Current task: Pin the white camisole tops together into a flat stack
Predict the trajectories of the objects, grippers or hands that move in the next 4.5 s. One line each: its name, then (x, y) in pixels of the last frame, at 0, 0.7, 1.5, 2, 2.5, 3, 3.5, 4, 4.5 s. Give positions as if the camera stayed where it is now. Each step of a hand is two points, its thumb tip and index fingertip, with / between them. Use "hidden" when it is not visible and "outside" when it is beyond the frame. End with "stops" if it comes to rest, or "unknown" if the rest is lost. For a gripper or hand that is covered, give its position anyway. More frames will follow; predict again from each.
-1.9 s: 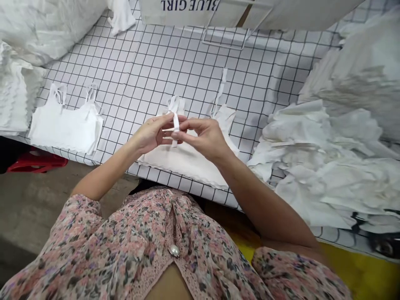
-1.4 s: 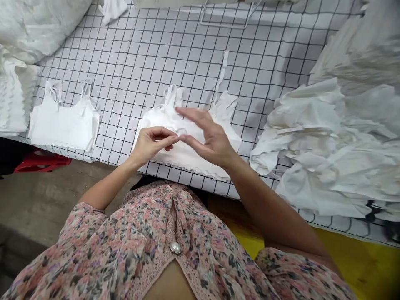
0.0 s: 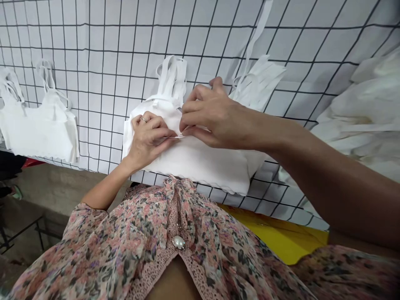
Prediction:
white camisole top: (191, 152) (190, 153) (198, 150) (187, 150) (196, 144) (196, 145) (192, 145) (191, 145) (181, 138)
left hand: (180, 138)/(176, 138) (179, 139)/(175, 140) (169, 138)/(162, 138) (160, 135)/(156, 136) (168, 116)/(165, 118) (162, 60)/(151, 70) (146, 48)/(138, 62) (157, 140)/(163, 118) (194, 49)/(200, 26)
right hand: (175, 131)/(187, 137) (172, 134)/(181, 138) (154, 62)/(171, 59) (184, 116)/(166, 109) (165, 171)/(156, 150) (162, 170)/(153, 151) (160, 169)/(151, 151) (256, 16)/(256, 45) outside

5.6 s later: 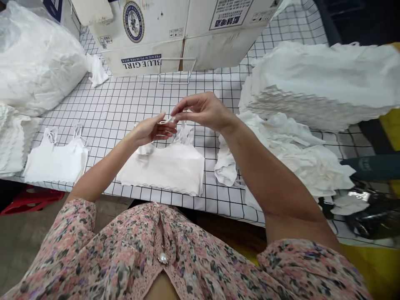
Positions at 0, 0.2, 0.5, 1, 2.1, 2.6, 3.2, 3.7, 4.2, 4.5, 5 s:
left hand: (173, 112)/(174, 127) (180, 124)/(182, 140) (177, 155)/(181, 158) (177, 158)/(180, 158) (183, 141)/(185, 147) (181, 158)/(186, 169) (186, 171)/(188, 170) (181, 169)/(186, 178) (185, 175)/(182, 176) (188, 172)/(185, 173) (185, 160)/(182, 157)
right hand: (172, 121)/(172, 118) (170, 155)/(168, 156) (196, 167)/(191, 166) (182, 156)/(189, 158) (184, 194)/(185, 200) (188, 176)/(186, 182) (170, 196)/(181, 206) (189, 165)/(188, 173) (189, 165)/(193, 160) (183, 172)/(181, 170) (192, 152)/(193, 155)

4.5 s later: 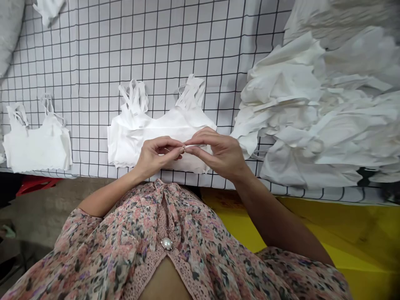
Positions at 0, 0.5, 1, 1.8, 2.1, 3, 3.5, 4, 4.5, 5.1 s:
left hand: (189, 151)/(185, 151) (186, 132)/(181, 127) (181, 135)/(180, 137) (182, 138)/(180, 140) (182, 138)/(180, 140) (182, 137)/(181, 138) (181, 139)/(178, 140) (178, 140)/(178, 144) (181, 140)/(183, 141) (182, 141)/(183, 142)
right hand: (183, 150)/(180, 147) (195, 121)/(196, 125) (186, 132)/(186, 136) (185, 133)/(188, 138) (182, 134)/(187, 139) (184, 132)/(185, 136) (182, 134)/(183, 139) (187, 135)/(188, 141) (187, 145)/(188, 153) (188, 145)/(189, 154)

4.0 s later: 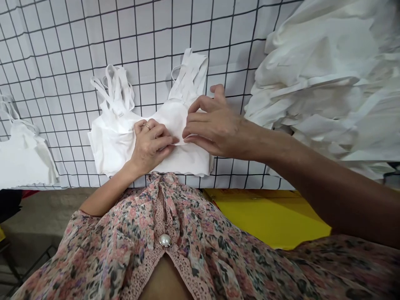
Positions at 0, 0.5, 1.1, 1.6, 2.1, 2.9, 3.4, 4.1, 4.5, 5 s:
left hand: (174, 140)/(174, 143) (177, 143)/(179, 143) (177, 144)/(179, 144) (176, 146)/(186, 140) (178, 147)/(182, 146) (175, 146)/(179, 149) (174, 146)/(179, 149) (173, 146)/(180, 149) (173, 147)/(180, 149) (177, 145)/(176, 148)
right hand: (183, 136)/(186, 141) (184, 146)/(185, 154) (186, 147)/(187, 157) (187, 148)/(183, 151) (182, 141)/(183, 144) (182, 141)/(185, 146) (184, 140)/(192, 146) (183, 140)/(188, 146) (180, 140)/(181, 145) (178, 132)/(181, 129)

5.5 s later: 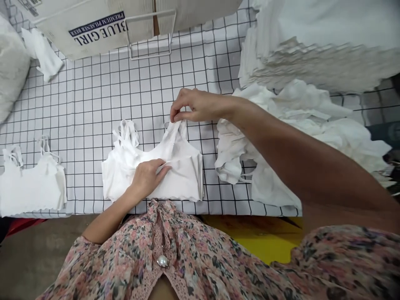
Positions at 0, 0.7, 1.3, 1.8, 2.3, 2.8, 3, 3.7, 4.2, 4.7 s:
left hand: (170, 166)/(165, 167) (163, 192)/(157, 164) (129, 183)/(119, 164) (123, 134)/(115, 138) (122, 163)/(118, 156) (110, 167)/(102, 162) (113, 178)/(106, 180) (127, 180)/(127, 171) (140, 180)/(121, 161) (181, 184)/(181, 161)
right hand: (173, 120)/(171, 123) (174, 186)/(181, 159) (179, 188)/(180, 162) (174, 122)/(179, 120) (196, 150)/(200, 154) (201, 180)/(207, 186) (191, 182)/(201, 186) (188, 182)/(197, 169) (182, 192)/(188, 168) (174, 117)/(182, 115)

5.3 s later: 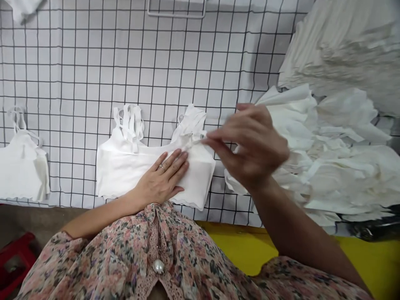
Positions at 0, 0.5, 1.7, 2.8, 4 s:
left hand: (183, 188)/(189, 162) (179, 186)/(190, 166) (158, 176)/(143, 151) (134, 180)/(115, 149) unknown

